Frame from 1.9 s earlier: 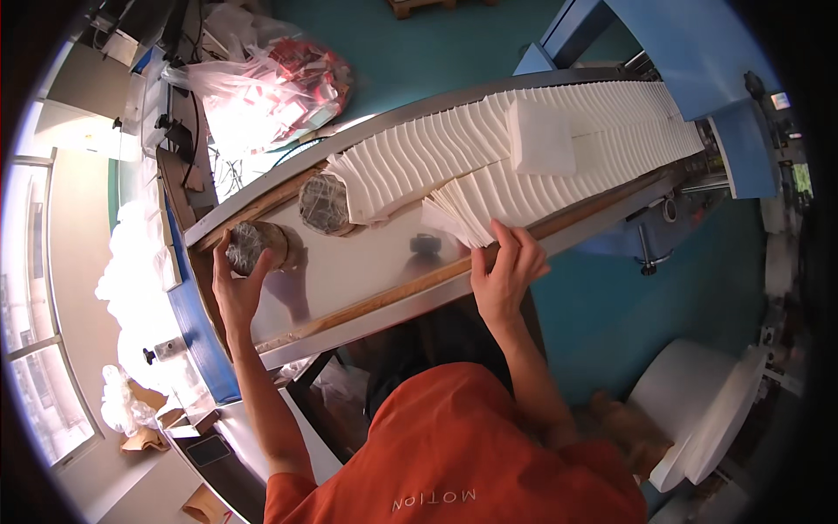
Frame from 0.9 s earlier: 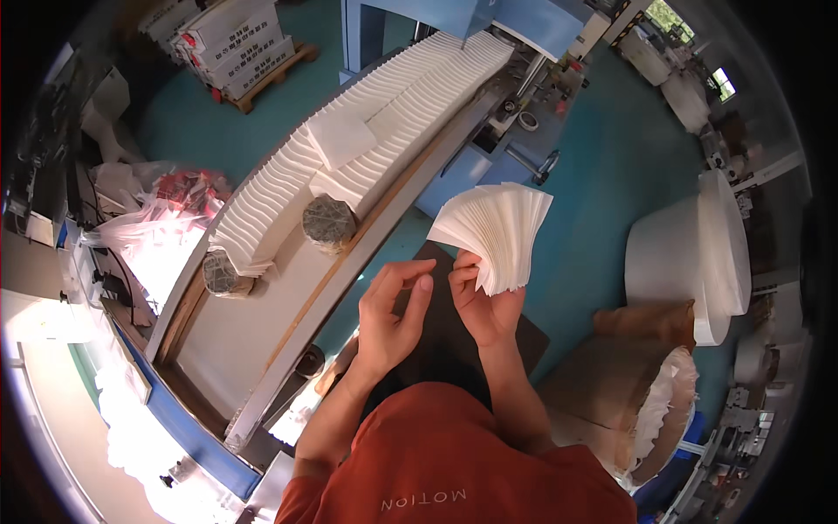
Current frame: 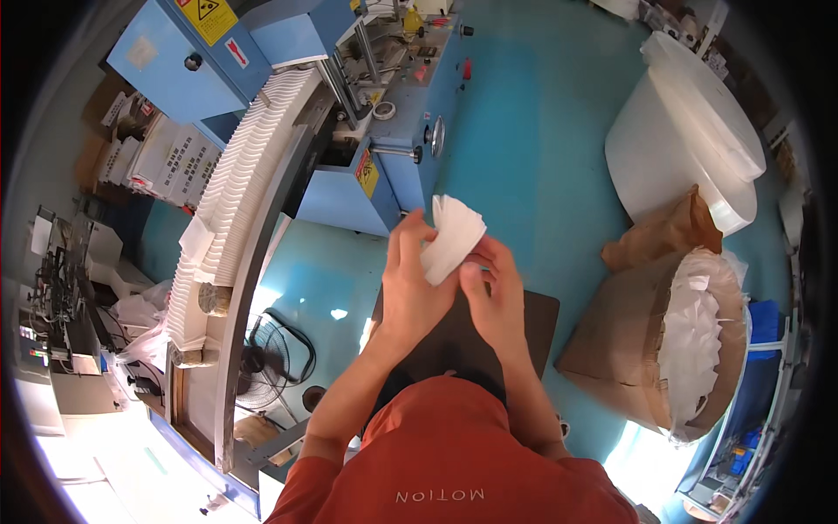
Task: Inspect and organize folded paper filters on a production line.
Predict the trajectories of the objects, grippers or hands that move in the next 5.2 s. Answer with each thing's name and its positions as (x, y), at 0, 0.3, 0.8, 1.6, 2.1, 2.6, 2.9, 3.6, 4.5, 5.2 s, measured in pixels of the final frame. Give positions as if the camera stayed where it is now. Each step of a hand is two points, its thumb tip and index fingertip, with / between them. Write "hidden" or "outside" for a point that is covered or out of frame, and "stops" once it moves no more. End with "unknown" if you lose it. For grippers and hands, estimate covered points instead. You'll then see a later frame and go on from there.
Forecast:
bunch of folded white paper filters: (452, 238) (460, 244) (466, 245) (442, 251) (492, 261) (481, 273) (488, 267) (441, 276) (268, 305) (206, 199)
left hand: (455, 260)/(431, 230) (472, 284)/(436, 225) (487, 283)/(449, 229) (409, 257)/(435, 234) (474, 290)/(458, 245) (487, 289)/(460, 250) (491, 282)/(474, 254) (437, 285)/(435, 262) (269, 370)/(269, 359) (178, 352)/(175, 350)
right hand: (466, 262)/(477, 238) (472, 252)/(470, 241) (487, 249)/(478, 237) (584, 254)/(569, 244) (511, 268)/(513, 265) (500, 266)/(494, 261) (489, 267)/(500, 256) (669, 308)/(684, 297) (267, 295)/(268, 285) (177, 330)/(174, 321)

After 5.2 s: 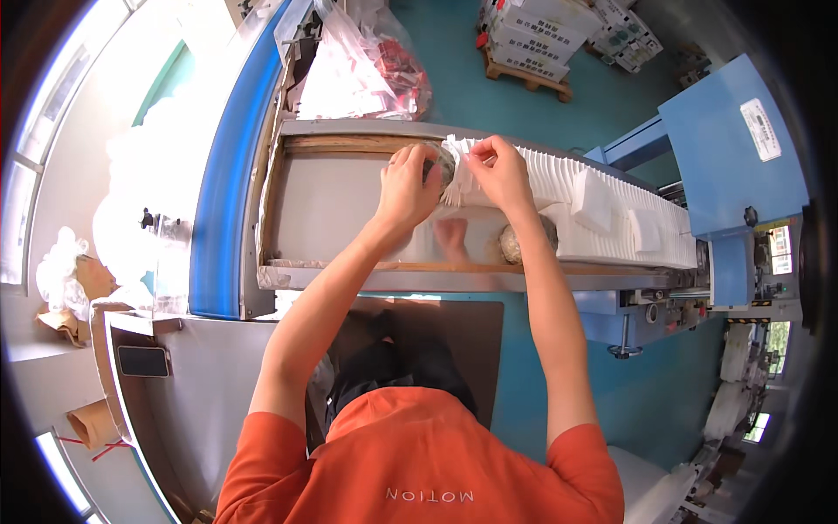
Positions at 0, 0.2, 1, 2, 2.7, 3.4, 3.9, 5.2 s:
tape-wrapped cylindrical weight: (440, 166) (434, 166) (421, 196) (421, 196) (422, 206) (406, 190) stops
small stack of white paper filters: hidden hidden (453, 153) (209, 378) (202, 483) stops
large block of white paper filters: hidden hidden hidden hidden (478, 175) (485, 177) (484, 178) (227, 392)
left hand: (435, 168)/(432, 156) (445, 161)/(436, 150) (459, 169)/(421, 162) (199, 396)/(205, 379) (450, 158)/(419, 141) (519, 175)/(458, 136) (509, 179)/(466, 143) (227, 404)/(215, 434)
right hand: (466, 158)/(476, 150) (467, 160)/(477, 156) (464, 169)/(473, 160) (462, 179)/(462, 173) (521, 154)/(526, 151) (516, 166)/(518, 158) (520, 164)/(523, 151) (208, 359)/(218, 349)

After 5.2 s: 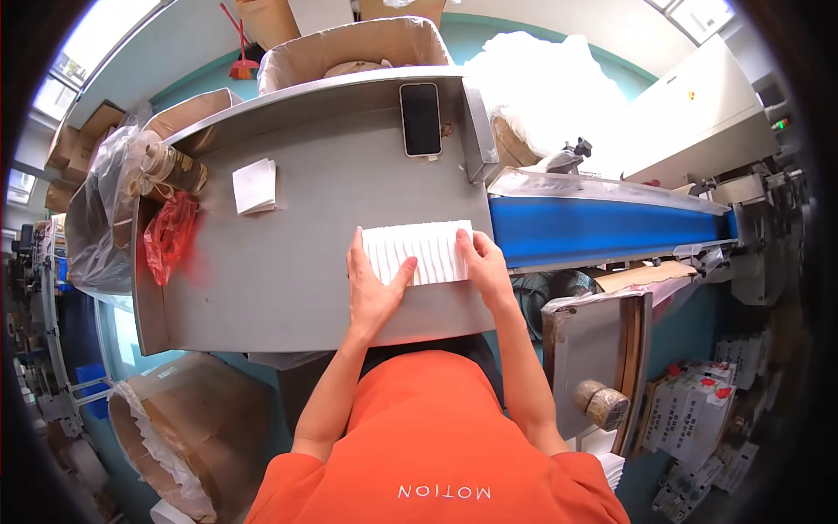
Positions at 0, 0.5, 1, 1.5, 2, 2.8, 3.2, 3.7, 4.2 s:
large block of white paper filters: (416, 253) (438, 254) (448, 250) (454, 246) (441, 247) (435, 237) (418, 186) (444, 163) (461, 182)
left hand: (411, 262)/(354, 229) (446, 270)/(377, 227) (463, 271)/(396, 222) (473, 272)/(415, 216) (448, 266)/(411, 217) (432, 250)/(403, 204) (403, 191)/(397, 182) (449, 173)/(411, 146) (590, 418)/(584, 421)
right hand: (458, 235)/(458, 236) (479, 243)/(476, 245) (481, 247)/(480, 247) (477, 244)/(477, 245) (476, 240)/(471, 243) (470, 266)/(461, 267) (462, 301)/(455, 303) (482, 359)/(479, 358) (593, 500)/(602, 496)

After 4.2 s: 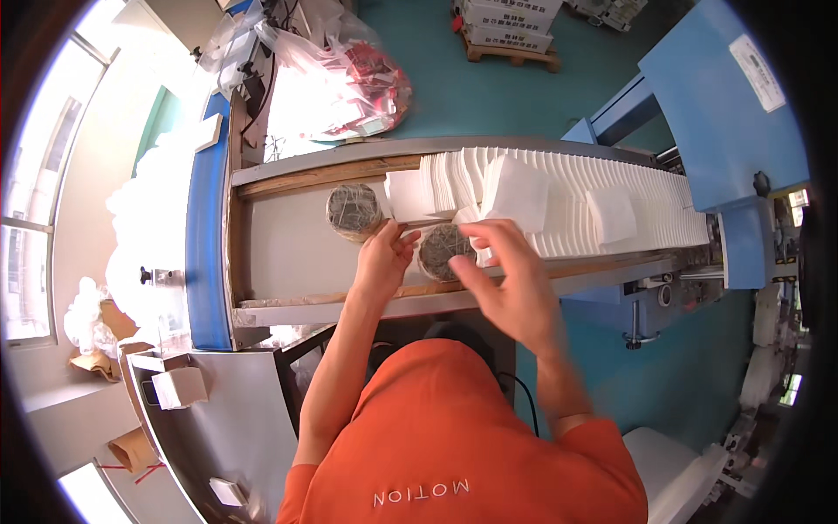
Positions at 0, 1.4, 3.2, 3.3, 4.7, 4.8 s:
tape-wrapped cylindrical weight: (354, 211) (354, 211) (373, 211) (378, 208) (411, 185) (411, 185)
thick stack of white paper filters: (515, 194) (518, 195) hidden hidden (539, 203) (539, 203)
fanned bunch of white paper filters: hidden (435, 170) (308, 234) (311, 230) outside outside
left hand: (391, 218)/(401, 222) (439, 176)/(427, 168) (284, 235)/(301, 208) (293, 229)/(310, 203) outside outside
right hand: (459, 264)/(467, 233) (530, 206)/(527, 183) (468, 169)/(473, 160) (466, 170)/(471, 161) outside outside

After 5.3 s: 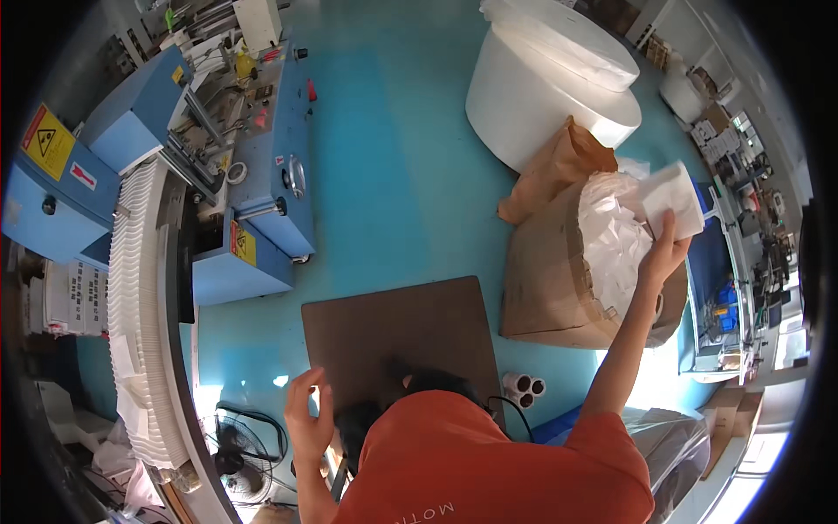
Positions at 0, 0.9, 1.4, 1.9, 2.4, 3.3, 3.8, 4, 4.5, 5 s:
left hand: (325, 388)/(319, 372) (275, 495)/(261, 492) outside outside outside outside (199, 509)/(181, 505) (176, 476)/(153, 465) (183, 474)/(161, 473) (179, 469)/(158, 468)
right hand: (667, 223)/(670, 217) (257, 477)/(249, 476) outside outside outside outside (168, 475)/(152, 469) (165, 456)/(153, 453) (163, 454)/(147, 449) (182, 491)/(166, 485)

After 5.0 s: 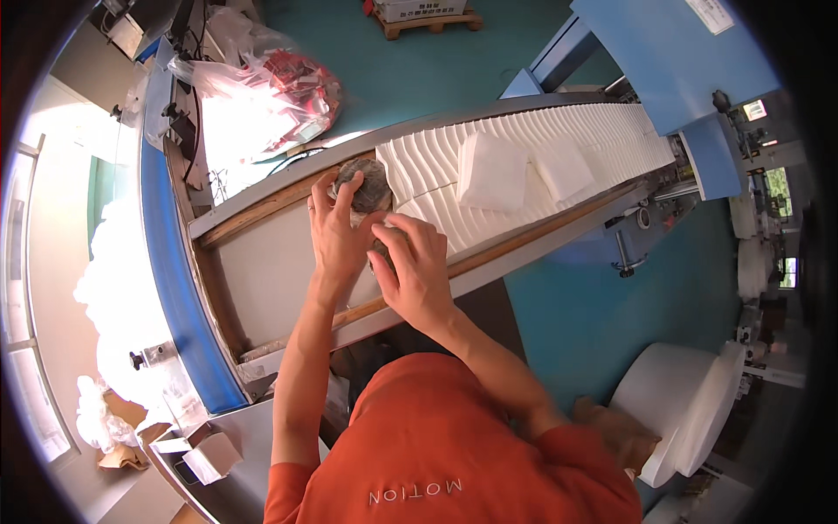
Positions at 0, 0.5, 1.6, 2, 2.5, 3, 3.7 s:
tape-wrapped cylindrical weight: (385, 246) (387, 263) stops
thick stack of white paper filters: (494, 172) (494, 172) (494, 172) (494, 172) (476, 161) (437, 366) (461, 366)
left hand: (376, 216)/(360, 176) (351, 284)/(337, 265) (313, 330)/(298, 326) (313, 309)/(298, 297) (429, 368)/(413, 364) (423, 381)/(429, 351) (445, 360)/(445, 342)
right hand: (379, 256)/(382, 227) (589, 225)/(590, 232) (596, 266)/(603, 265) (602, 207)/(611, 213) (479, 172)/(463, 147) (480, 407)/(435, 367) (474, 378)/(439, 351)

